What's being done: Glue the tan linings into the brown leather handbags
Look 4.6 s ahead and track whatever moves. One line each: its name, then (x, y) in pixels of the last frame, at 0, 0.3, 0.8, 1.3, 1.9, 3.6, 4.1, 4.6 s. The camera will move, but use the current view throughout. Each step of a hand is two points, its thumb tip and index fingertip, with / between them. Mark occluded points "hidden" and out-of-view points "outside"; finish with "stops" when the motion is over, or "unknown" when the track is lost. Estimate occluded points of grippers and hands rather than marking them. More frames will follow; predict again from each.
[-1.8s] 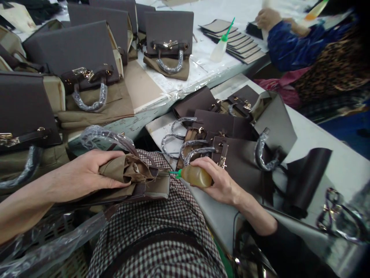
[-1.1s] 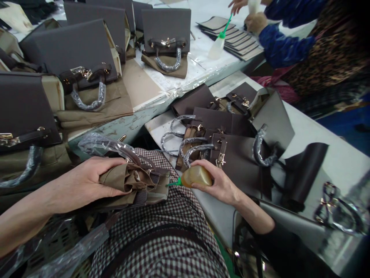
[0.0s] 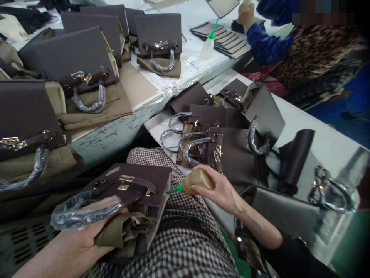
brown leather handbag with tan lining: (132, 201) (133, 202) (131, 202) (133, 199) (133, 200) hidden (115, 89) (151, 55)
amber glue bottle with green nozzle: (197, 182) (197, 185) (198, 185) (200, 204) (202, 196) (265, 200) (264, 192) (264, 187)
left hand: (115, 234)/(125, 209) (118, 235)/(123, 215) (119, 234)/(129, 211) (121, 229)/(128, 208) (121, 229)/(128, 209) unknown
right hand: (192, 187)/(194, 171) (194, 184)/(194, 176) (195, 183)/(194, 179) (198, 202)/(192, 194) (200, 193)/(198, 185) (282, 196)/(243, 181) unknown

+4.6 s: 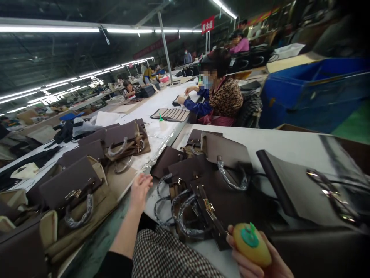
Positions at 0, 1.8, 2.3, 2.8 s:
amber glue bottle with green nozzle: (251, 244) hidden hidden outside
left hand: (147, 176)/(145, 173) outside unknown

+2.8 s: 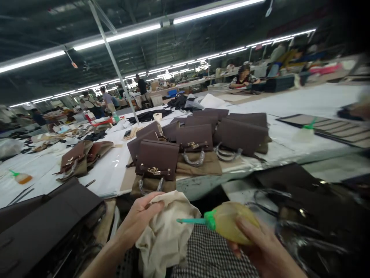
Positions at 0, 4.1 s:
left hand: (164, 201)/(168, 194) outside

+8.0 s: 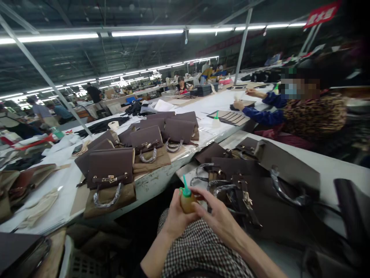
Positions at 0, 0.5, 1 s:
amber glue bottle with green nozzle: (187, 202) (55, 196) (66, 198)
left hand: (201, 211)/(188, 192) (76, 187)/(52, 191) (83, 220)/(70, 218)

